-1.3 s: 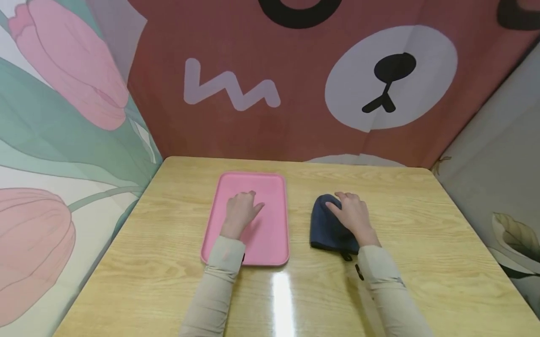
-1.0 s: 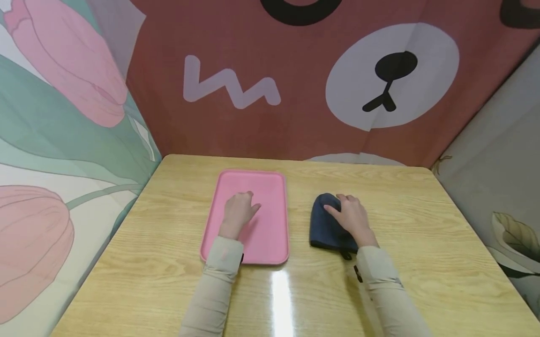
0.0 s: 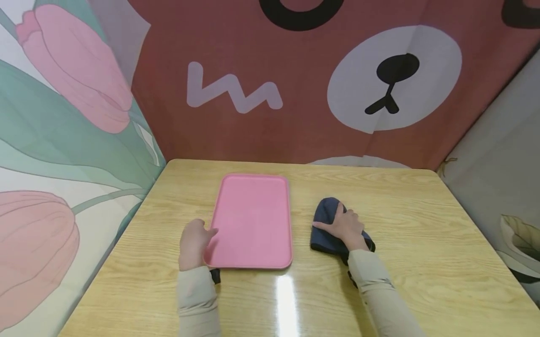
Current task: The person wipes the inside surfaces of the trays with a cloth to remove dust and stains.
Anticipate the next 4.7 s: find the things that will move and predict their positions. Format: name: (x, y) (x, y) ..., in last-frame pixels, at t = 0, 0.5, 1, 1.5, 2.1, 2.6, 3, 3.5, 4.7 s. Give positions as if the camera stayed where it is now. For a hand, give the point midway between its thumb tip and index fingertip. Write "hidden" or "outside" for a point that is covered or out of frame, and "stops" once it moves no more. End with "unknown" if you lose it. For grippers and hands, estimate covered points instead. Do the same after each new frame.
pink plastic tray: (251, 219) (251, 219) (251, 219) (252, 220) (250, 218) (250, 216) (250, 216) (255, 214) (305, 225)
dark blue cloth: (335, 228) (335, 229) (336, 229) (337, 231) (336, 231) (334, 232) (336, 233) (341, 232) (320, 223)
left hand: (212, 230) (208, 247) (210, 250) (207, 249) (210, 240) (214, 229) (216, 225) (221, 226) (273, 243)
right hand: (331, 214) (335, 217) (335, 219) (335, 218) (335, 220) (332, 218) (336, 216) (345, 212) (320, 193)

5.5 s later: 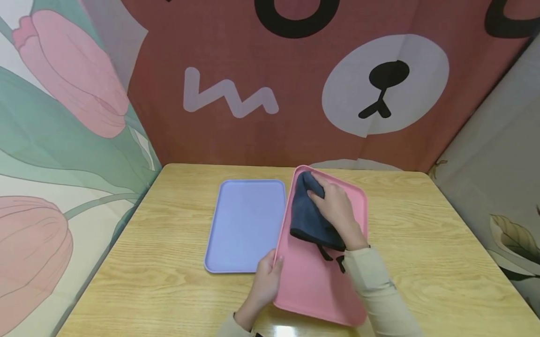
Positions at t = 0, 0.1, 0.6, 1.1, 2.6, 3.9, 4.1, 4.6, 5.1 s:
dark blue cloth: (313, 213) (314, 211) (318, 211) (320, 212) (354, 221) (340, 220) (338, 219) (330, 218) (320, 216)
right hand: (313, 183) (314, 181) (317, 182) (318, 184) (359, 195) (348, 192) (345, 191) (336, 188) (325, 185)

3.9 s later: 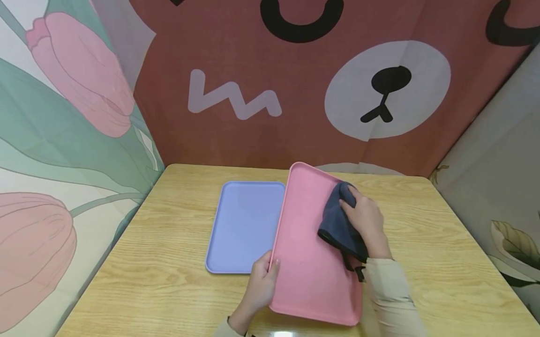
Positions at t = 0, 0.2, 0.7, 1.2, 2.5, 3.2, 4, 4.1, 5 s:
pink plastic tray: (319, 242) (320, 243) (322, 244) (326, 246) (328, 250) (322, 249) (313, 240) (310, 239) (303, 233)
dark blue cloth: (342, 222) (339, 221) (331, 220) (321, 218) (314, 216) (321, 222) (331, 230) stops
left hand: (284, 257) (285, 257) (288, 260) (291, 262) (291, 264) (288, 261) (279, 258) (277, 257) (272, 256)
right hand: (349, 194) (346, 194) (338, 191) (327, 187) (318, 188) (325, 194) (335, 202) (336, 203) (340, 205)

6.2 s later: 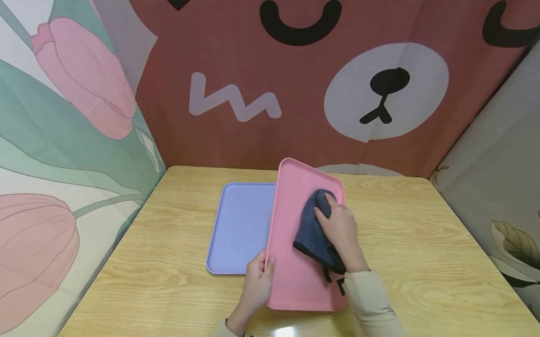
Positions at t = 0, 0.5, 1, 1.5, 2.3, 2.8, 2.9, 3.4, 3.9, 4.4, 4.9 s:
dark blue cloth: (317, 232) (309, 232) (303, 232) (302, 232) (309, 233) (317, 238) (319, 238) (326, 240) (334, 242) (332, 243) (325, 243)
right hand: (324, 202) (314, 201) (306, 201) (304, 200) (311, 203) (320, 208) (322, 209) (331, 212) (338, 214) (339, 213) (332, 212)

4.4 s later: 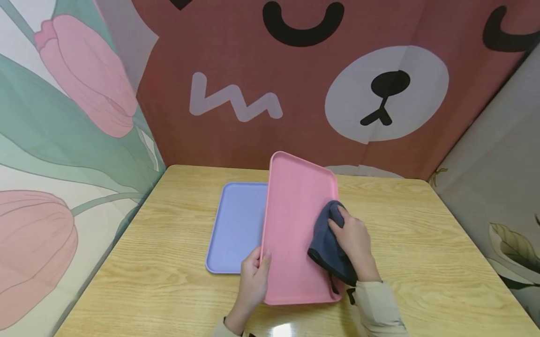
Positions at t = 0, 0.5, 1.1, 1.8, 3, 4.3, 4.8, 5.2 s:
pink plastic tray: (302, 229) (301, 229) (300, 229) (302, 229) (306, 230) (301, 228) (296, 225) (292, 225)
dark blue cloth: (331, 243) (324, 243) (314, 243) (304, 243) (293, 244) (299, 246) (306, 247) (310, 248)
right hand: (338, 214) (332, 212) (317, 212) (307, 211) (286, 214) (296, 216) (304, 218) (310, 220)

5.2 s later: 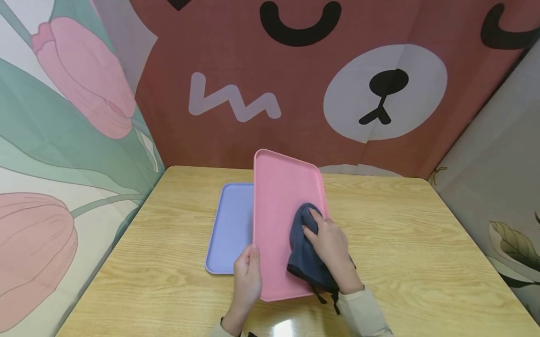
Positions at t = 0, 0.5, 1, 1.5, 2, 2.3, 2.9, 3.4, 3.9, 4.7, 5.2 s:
dark blue cloth: (310, 248) (317, 250) (319, 252) (317, 251) (306, 254) (299, 256) (287, 261) (283, 263) (284, 264) (282, 274) (284, 275)
right hand: (309, 219) (319, 220) (322, 221) (321, 220) (307, 222) (297, 223) (280, 230) (272, 235) (267, 241) (264, 257) (268, 259)

